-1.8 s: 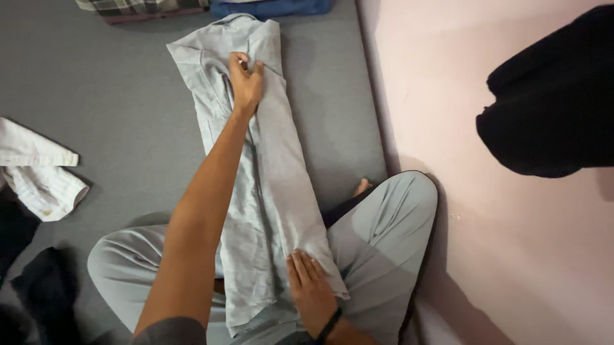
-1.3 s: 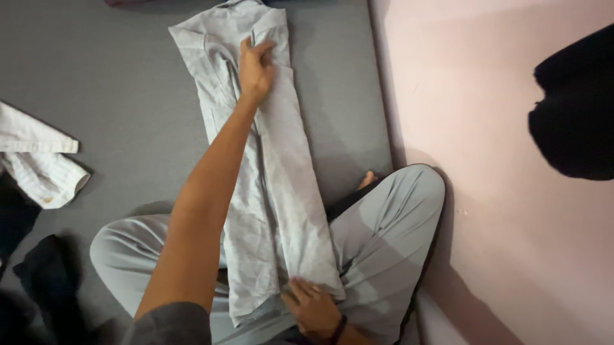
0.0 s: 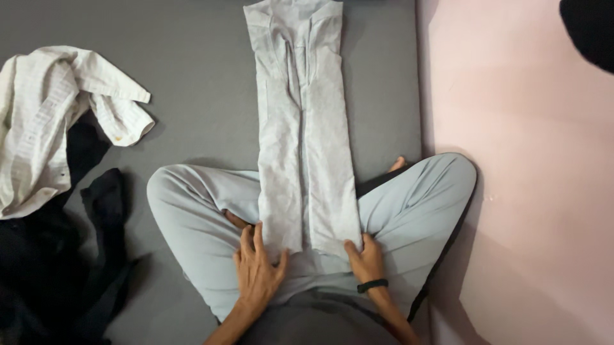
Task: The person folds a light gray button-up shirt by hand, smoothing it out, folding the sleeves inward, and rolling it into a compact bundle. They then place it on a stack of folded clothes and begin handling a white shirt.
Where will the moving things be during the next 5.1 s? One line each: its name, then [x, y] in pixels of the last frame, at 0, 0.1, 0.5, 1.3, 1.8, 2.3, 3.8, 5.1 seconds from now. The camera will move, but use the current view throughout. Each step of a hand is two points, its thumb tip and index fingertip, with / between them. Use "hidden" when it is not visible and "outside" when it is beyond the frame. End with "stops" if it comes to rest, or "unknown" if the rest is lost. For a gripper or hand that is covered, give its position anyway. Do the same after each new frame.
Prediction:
light gray button-up shirt: [304, 134] [303, 133] [303, 130] [306, 130] [306, 133] [310, 110] [303, 98] [303, 96]
left hand: [287, 252]/[258, 222] [283, 252]/[255, 224] [280, 263]/[269, 235] [250, 260]/[253, 246] [263, 235]/[291, 218] [280, 169]/[273, 179] [261, 129]/[256, 134] [262, 134]/[259, 128]
right hand: [346, 240]/[352, 239] [347, 240]/[352, 236] [348, 233]/[351, 229] [383, 245]/[376, 226] [378, 236]/[342, 221] [356, 173]/[355, 170] [312, 131]/[318, 126] [348, 137]/[352, 118]

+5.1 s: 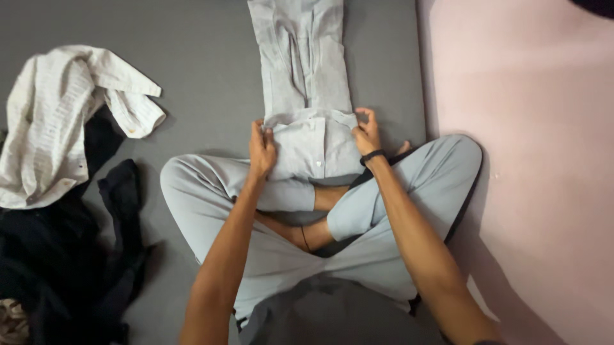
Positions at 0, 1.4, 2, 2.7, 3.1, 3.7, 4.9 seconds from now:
light gray button-up shirt: [307, 91] [304, 88] [307, 110] [311, 84] [310, 80] [306, 91] [306, 92]
left hand: [268, 129]/[264, 123] [296, 178]/[305, 141] [269, 208]/[283, 168] [268, 133]/[264, 139] [268, 129]/[267, 138] [265, 123]/[259, 125] [264, 122]/[255, 120]
right hand: [354, 130]/[357, 111] [336, 162]/[313, 140] [355, 200]/[341, 170] [350, 132]/[355, 132] [356, 120]/[355, 120] [354, 120]/[355, 121] [353, 117]/[358, 110]

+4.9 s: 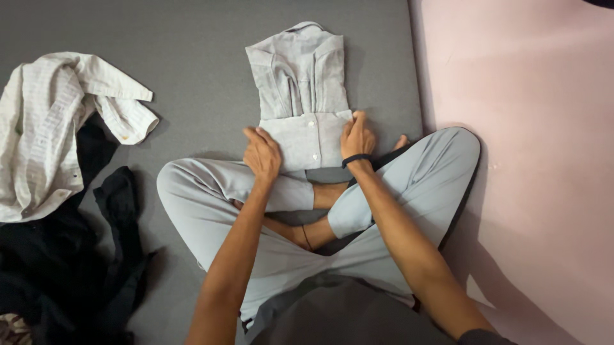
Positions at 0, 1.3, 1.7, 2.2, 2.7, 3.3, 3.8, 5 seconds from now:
light gray button-up shirt: [302, 98] [305, 105] [304, 126] [311, 117] [310, 125] [309, 126] [310, 126] [303, 109]
left hand: [261, 128]/[253, 127] [285, 176]/[301, 136] [282, 170]/[275, 148] [276, 138]/[270, 135] [269, 134]/[264, 134] [271, 134]/[269, 134] [273, 134]/[260, 127] [295, 105]/[281, 83]
right hand: [349, 120]/[354, 113] [341, 166]/[322, 135] [345, 163]/[346, 145] [350, 134]/[350, 132] [358, 128]/[356, 127] [350, 121]/[361, 120] [356, 117]/[364, 117] [307, 101]/[315, 76]

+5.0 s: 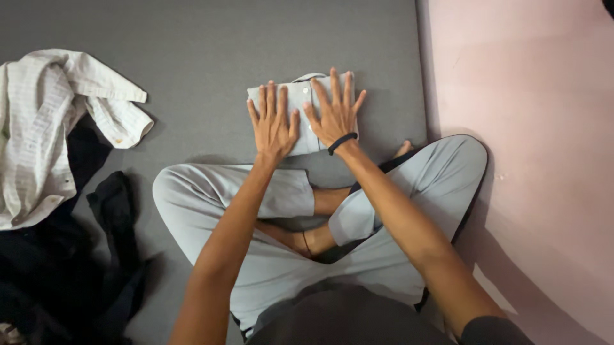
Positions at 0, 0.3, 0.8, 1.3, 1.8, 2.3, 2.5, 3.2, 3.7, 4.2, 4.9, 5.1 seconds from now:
light gray button-up shirt: [303, 115] [303, 119] [306, 124] [327, 108] [315, 147] [318, 149] [318, 150] [316, 148] [313, 140] [315, 140] stops
left hand: [295, 112]/[281, 88] [302, 114]/[285, 89] [313, 143]/[328, 117] [310, 132]/[307, 120] [291, 182]/[287, 178] [306, 152]/[306, 145] [308, 152]/[309, 142] [275, 137]/[267, 134] [272, 127]/[270, 125] [273, 128]/[270, 132] [271, 141]/[268, 147] [277, 133]/[272, 136]
right hand: [307, 107]/[316, 82] [305, 110]/[314, 82] [375, 127]/[378, 120] [355, 154]/[353, 140] [357, 154]/[365, 129] [333, 154]/[337, 150] [325, 148]/[333, 144] [364, 143]/[378, 137] [359, 122]/[366, 119] [359, 125]/[366, 128] [362, 133]/[368, 132] [356, 126]/[365, 124]

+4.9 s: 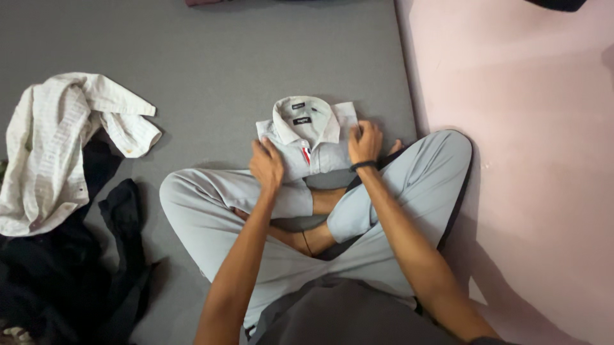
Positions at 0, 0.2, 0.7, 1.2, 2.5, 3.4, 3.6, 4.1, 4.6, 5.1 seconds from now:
left hand: [266, 138]/[263, 145] [271, 129]/[266, 134] [271, 117]/[262, 107] [282, 117]/[278, 98] [290, 138]/[295, 115] [305, 131]/[303, 122] [271, 122]/[263, 114] [268, 121]/[265, 120] [274, 122]/[271, 137] [268, 116]/[272, 121]
right hand: [352, 126]/[358, 125] [345, 120]/[355, 117] [342, 110]/[341, 100] [332, 106]/[333, 94] [326, 131]/[317, 113] [312, 135]/[318, 123] [323, 121]/[329, 105] [342, 113]/[350, 110] [340, 120]/[344, 130] [343, 122]/[332, 126]

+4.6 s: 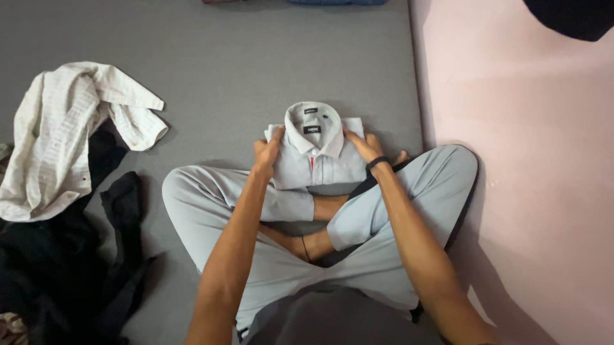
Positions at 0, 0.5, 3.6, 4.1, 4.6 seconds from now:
light gray button-up shirt: [316, 149] [314, 145] hidden outside outside
left hand: [281, 128]/[277, 142] [275, 122]/[279, 127] unknown
right hand: [347, 130]/[350, 139] [350, 132]/[338, 135] [342, 97]/[340, 99] [337, 93]/[336, 99] [335, 97]/[335, 99]

